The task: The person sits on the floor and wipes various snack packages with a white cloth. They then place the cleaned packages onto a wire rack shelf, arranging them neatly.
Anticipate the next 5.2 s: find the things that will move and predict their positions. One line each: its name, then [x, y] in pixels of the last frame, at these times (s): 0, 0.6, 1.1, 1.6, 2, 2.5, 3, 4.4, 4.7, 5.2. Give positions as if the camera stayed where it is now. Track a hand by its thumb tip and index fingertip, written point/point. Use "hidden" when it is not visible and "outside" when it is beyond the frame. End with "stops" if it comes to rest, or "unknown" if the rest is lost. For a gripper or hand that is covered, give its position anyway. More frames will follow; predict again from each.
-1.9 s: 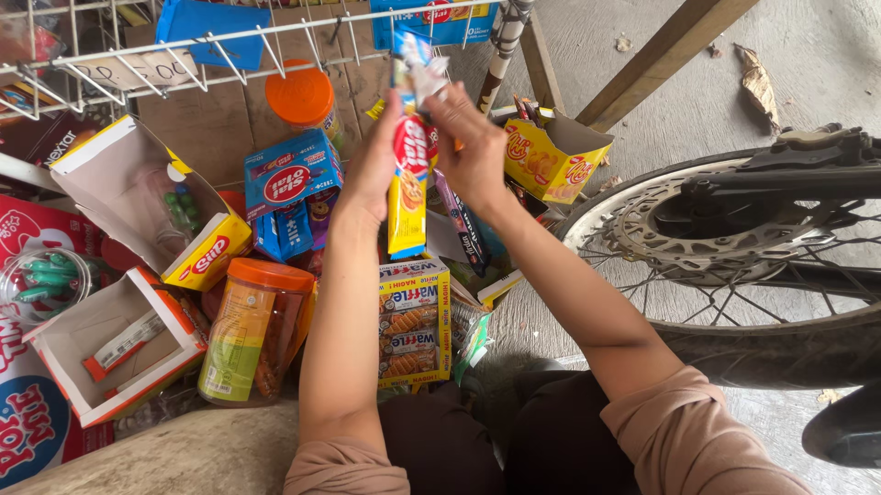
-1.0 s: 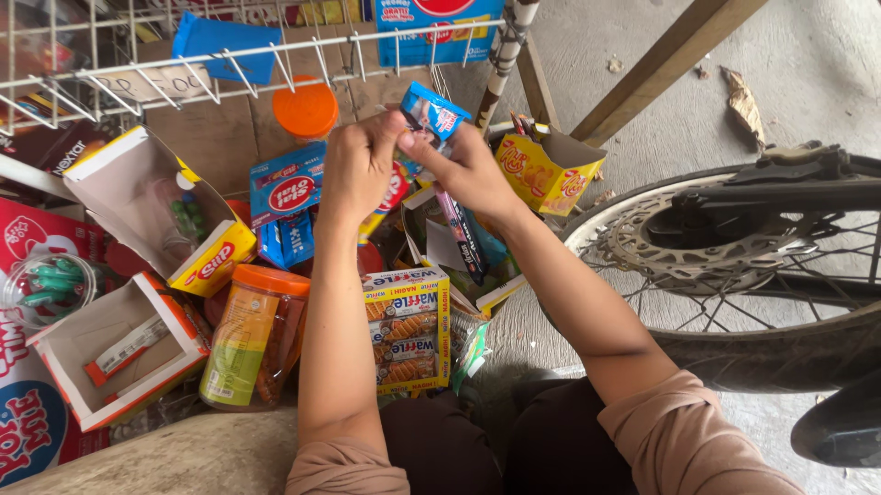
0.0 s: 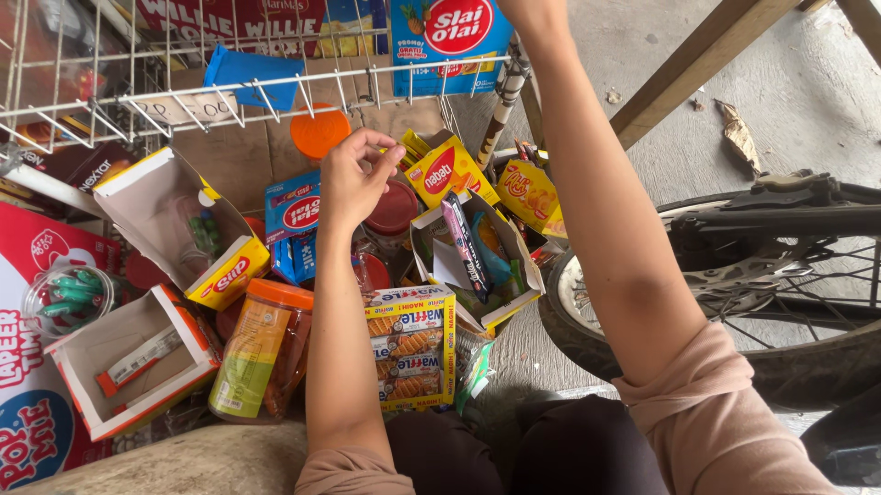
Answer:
white cloth: hidden hidden hidden [432, 90] [419, 211] [425, 206] [425, 214] [494, 115] [471, 103] [372, 179]
purple, green and blue Slai O'lai packet: hidden hidden hidden hidden hidden hidden [341, 229] [413, 169] [426, 179] [386, 163]
left hand: [402, 150]/[394, 147] [393, 148]/[387, 144] [378, 153]/[371, 153] [352, 211]/[342, 213] [354, 246]/[334, 235] [359, 252]/[321, 228] [354, 233]/[335, 205] [381, 127]/[434, 129] [407, 140]/[449, 142] [345, 127]/[382, 99]

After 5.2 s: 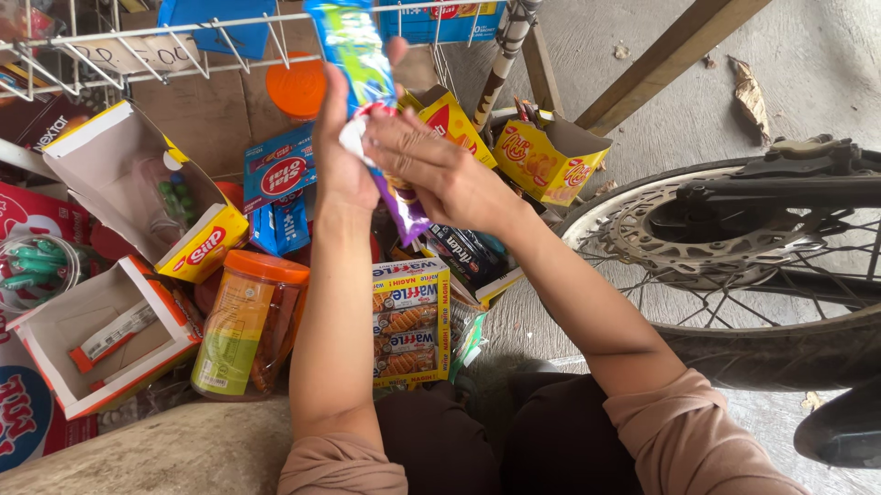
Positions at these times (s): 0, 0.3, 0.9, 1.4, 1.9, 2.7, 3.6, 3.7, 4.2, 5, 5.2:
white cloth: [355, 136] [342, 214] [409, 125] [375, 131] [358, 198] [402, 181] [394, 184] [411, 199] [465, 67] [330, 172] [321, 218]
purple, green and blue Slai O'lai packet: [372, 117] [308, 103] [321, 108] [402, 138] [347, 118] [295, 108] [328, 101] [338, 114] [405, 144] [343, 123] [307, 104]
left hand: [322, 73]/[366, 40] [244, 76]/[275, 35] [249, 67]/[295, 31] [356, 79]/[403, 85] [287, 75]/[346, 62] [218, 73]/[273, 42] [294, 75]/[282, 42] [285, 76]/[306, 47] [364, 82]/[418, 57] [273, 67]/[328, 18] [231, 68]/[280, 15]
right hand: [414, 176]/[366, 146] [402, 219]/[353, 206] [435, 149]/[420, 136] [430, 154]/[398, 142] [409, 196]/[380, 201] [421, 161]/[405, 150] [393, 198]/[373, 159] [412, 211]/[387, 185] [466, 95]/[472, 38] [397, 207]/[342, 175] [389, 225]/[338, 216]

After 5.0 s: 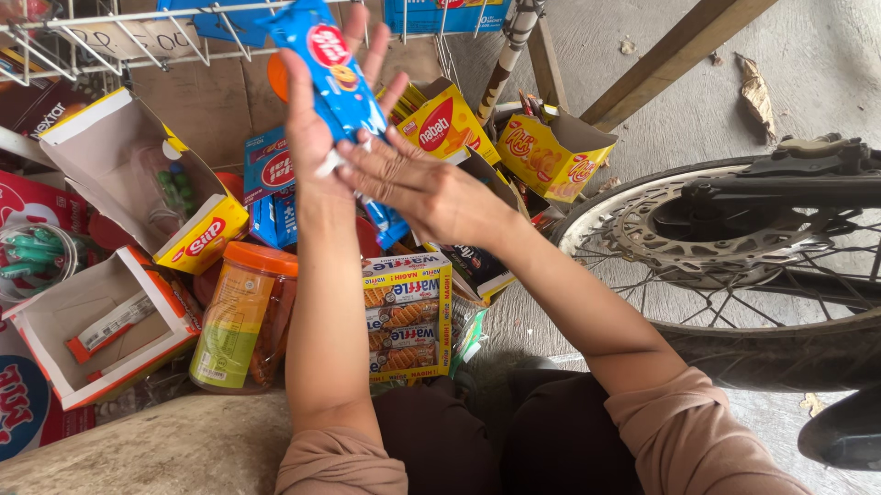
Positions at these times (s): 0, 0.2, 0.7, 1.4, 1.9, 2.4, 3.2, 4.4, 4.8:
white cloth: [332, 162] [322, 210] [372, 133] [411, 109] [357, 173] [365, 139] [490, 88] hidden hidden
purple, green and blue Slai O'lai packet: [346, 113] [310, 92] [375, 130] [414, 142] [362, 124] [386, 125] [434, 118] outside outside
left hand: [276, 53]/[332, 5] [233, 54]/outside [322, 64]/[381, 52] [381, 75]/[433, 77] [303, 58]/[366, 42] [335, 65]/[407, 79] [461, 94]/[423, 61] outside outside
right hand: [400, 200]/[345, 166] [391, 218]/[340, 208] [403, 164]/[385, 144] [431, 135]/[412, 118] [407, 199]/[377, 190] [406, 177]/[386, 162] [515, 70]/[488, 55] outside outside

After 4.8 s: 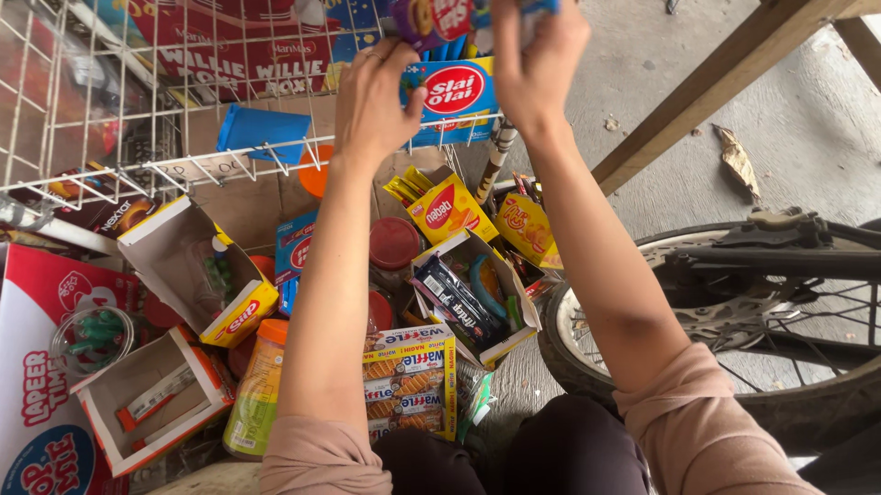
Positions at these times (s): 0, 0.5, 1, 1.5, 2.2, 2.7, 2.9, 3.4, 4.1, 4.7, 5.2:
white cloth: hidden hidden hidden [493, 54] [456, 243] [438, 239] [428, 239] [413, 296] [425, 268] [451, 170] [358, 255]
purple and blue Slai O'lai packet: hidden hidden hidden hidden hidden hidden hidden [351, 327] [424, 265] [427, 256] [350, 199]
small blue Slai O'lai carton: [295, 247] [295, 247] [295, 247] [295, 247] [295, 247] [295, 247] [295, 247] [324, 259] stops
left hand: [417, 89]/[410, 59] [414, 88]/[371, 15] [409, 89]/[367, 17] [405, 113]/[376, 47] [414, 249]/[408, 223] [343, 288]/[313, 283] [344, 299]/[313, 292] [360, 304]/[349, 302] [405, 238]/[428, 209] [415, 207]/[446, 207] [305, 161]/[356, 162]

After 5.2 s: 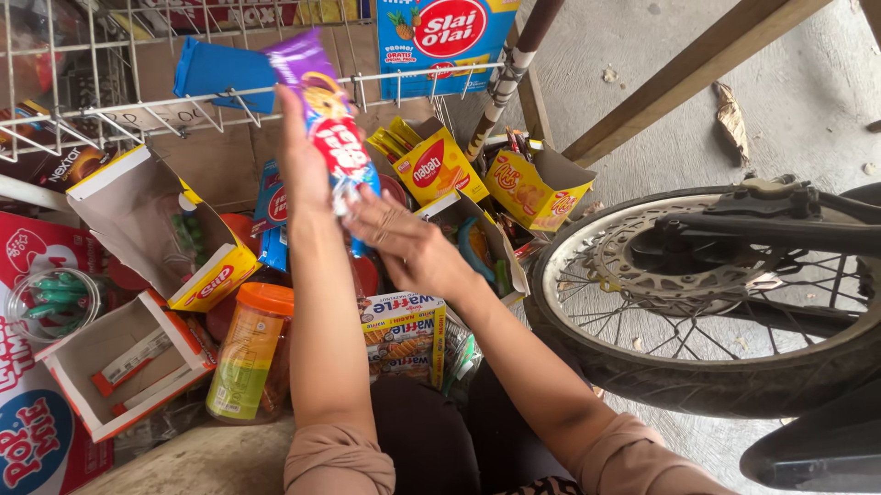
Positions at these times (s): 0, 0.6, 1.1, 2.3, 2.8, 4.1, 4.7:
white cloth: [344, 201] [421, 120] [516, 113] [386, 152] [326, 214] [441, 156] [353, 191]
purple and blue Slai O'lai packet: [333, 138] [411, 212] [404, 215] [394, 197] [241, 175] [368, 171] [366, 162]
left hand: [280, 91]/[339, 95] [399, 152]/[425, 141] [405, 174]/[423, 143] [348, 141]/[387, 130] [151, 169]/[205, 136] [352, 144]/[389, 131] [334, 132]/[379, 107]
right hand: [388, 244]/[350, 215] [431, 190]/[417, 141] [515, 153]/[516, 114] [430, 205]/[405, 166] [373, 257]/[333, 232] [449, 168]/[444, 142] [387, 238]/[353, 214]

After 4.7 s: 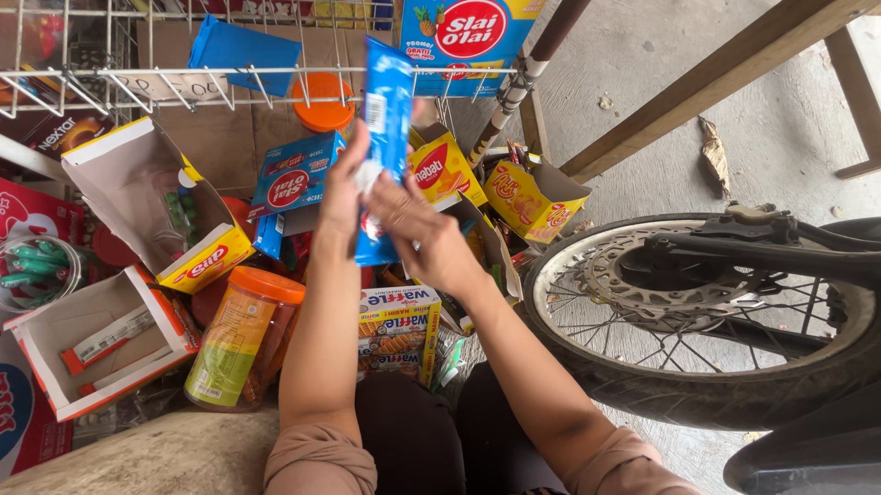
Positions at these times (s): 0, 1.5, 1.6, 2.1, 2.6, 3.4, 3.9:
white cloth: [369, 177] [395, 152] [370, 165] [411, 215] [494, 142] [447, 50] outside
purple and blue Slai O'lai packet: [383, 151] [399, 164] [387, 157] [375, 150] [446, 112] outside outside
left hand: [357, 118]/[400, 100] [376, 137]/[414, 138] [359, 128]/[398, 130] [344, 109]/[388, 89] [410, 53]/[443, 61] [423, 10]/outside [438, 15]/outside
right hand: [396, 228]/[368, 199] [407, 201]/[395, 178] [392, 218]/[375, 197] [443, 208]/[426, 188] [464, 158]/[464, 102] outside outside

